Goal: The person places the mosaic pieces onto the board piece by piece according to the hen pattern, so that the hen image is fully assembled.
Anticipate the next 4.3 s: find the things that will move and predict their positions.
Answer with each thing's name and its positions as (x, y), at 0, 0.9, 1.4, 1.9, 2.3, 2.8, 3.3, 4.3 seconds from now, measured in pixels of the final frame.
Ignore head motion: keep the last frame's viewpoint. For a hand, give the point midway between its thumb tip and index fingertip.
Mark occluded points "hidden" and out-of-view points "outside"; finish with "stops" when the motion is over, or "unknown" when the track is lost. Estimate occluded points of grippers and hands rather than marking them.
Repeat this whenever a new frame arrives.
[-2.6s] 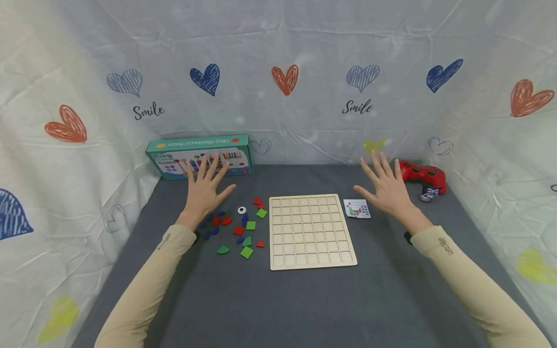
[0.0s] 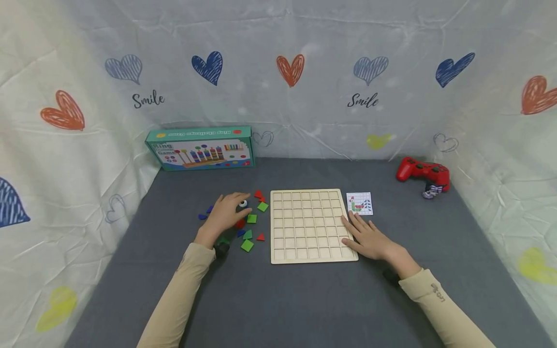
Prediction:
red quarter-circle mosaic piece: (259, 194) (259, 194) (259, 194) (259, 194) (258, 194) (259, 193) (272, 195) (282, 199)
right hand: (341, 229) (343, 233) (344, 236) (346, 237) (346, 238) (348, 242) stops

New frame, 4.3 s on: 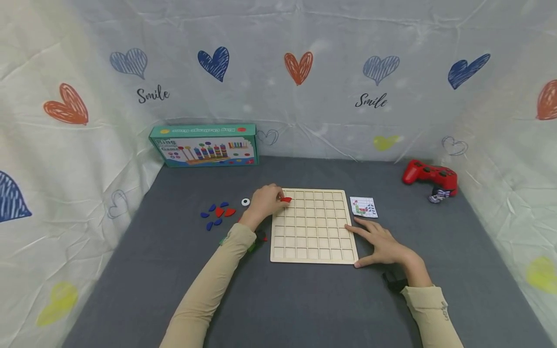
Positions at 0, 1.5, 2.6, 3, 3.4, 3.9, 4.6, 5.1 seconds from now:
small red triangle mosaic piece: (265, 239) (265, 239) (265, 239) (265, 239) (264, 238) (264, 235) (275, 218) (279, 211)
left hand: (284, 203) (285, 206) (263, 217) (262, 234) (262, 240) (261, 237) (272, 220) (276, 214)

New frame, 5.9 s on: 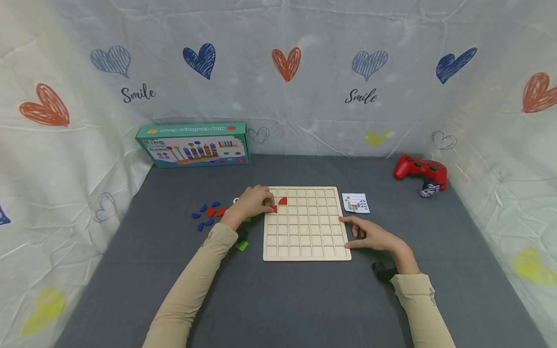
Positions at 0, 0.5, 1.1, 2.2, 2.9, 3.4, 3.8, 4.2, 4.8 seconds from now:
round white eye mosaic piece: (236, 200) (236, 200) (236, 200) (237, 200) (255, 201) (269, 204) (277, 206) (281, 207) (282, 208)
left hand: (272, 211) (263, 204) (241, 200) (235, 202) (253, 204) (268, 208) (277, 209) stops

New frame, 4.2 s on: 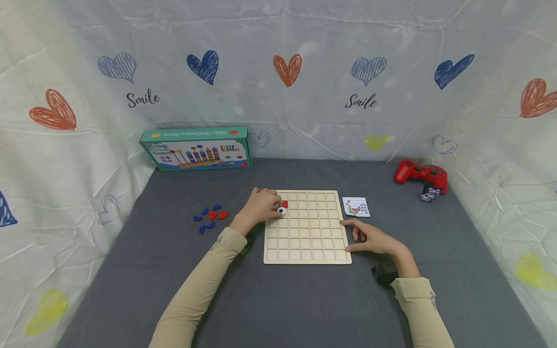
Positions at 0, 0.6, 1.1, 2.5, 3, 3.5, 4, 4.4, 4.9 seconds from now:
light green square mosaic piece: hidden hidden hidden (259, 208) (259, 212) (259, 213) (268, 215) (276, 220) (283, 222)
left hand: (281, 213) (279, 213) (280, 214) (255, 209) (254, 214) (254, 215) (262, 217) (271, 223) (277, 224)

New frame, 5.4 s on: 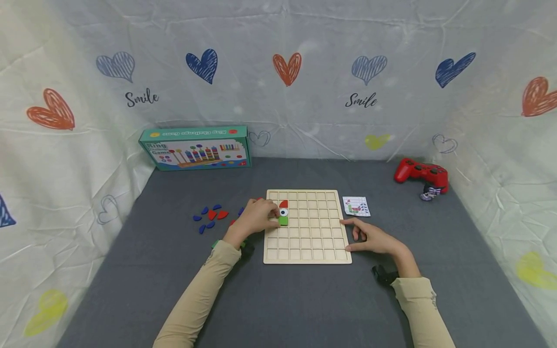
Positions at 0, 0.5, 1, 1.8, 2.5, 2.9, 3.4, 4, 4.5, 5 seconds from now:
light green square mosaic piece: (247, 222) (247, 222) (247, 222) (247, 222) (247, 222) (252, 220) (265, 221) (279, 229) (283, 232) (283, 232)
left hand: (278, 224) (278, 224) (276, 224) (250, 219) (243, 223) (248, 222) (261, 223) (275, 231) (280, 235) (275, 230)

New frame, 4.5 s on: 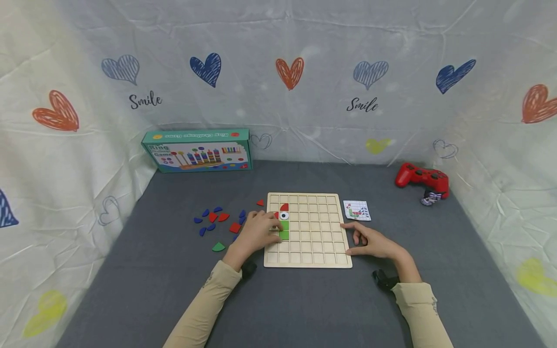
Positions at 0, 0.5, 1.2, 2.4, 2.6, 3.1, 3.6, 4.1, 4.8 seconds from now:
dark green quarter-circle mosaic piece: (218, 247) (218, 247) hidden (218, 247) (220, 247) (231, 244) (246, 246) (259, 245) (276, 247)
left hand: (281, 238) (276, 233) (249, 235) (217, 249) (219, 249) (231, 246) (245, 247) (259, 247) (278, 250)

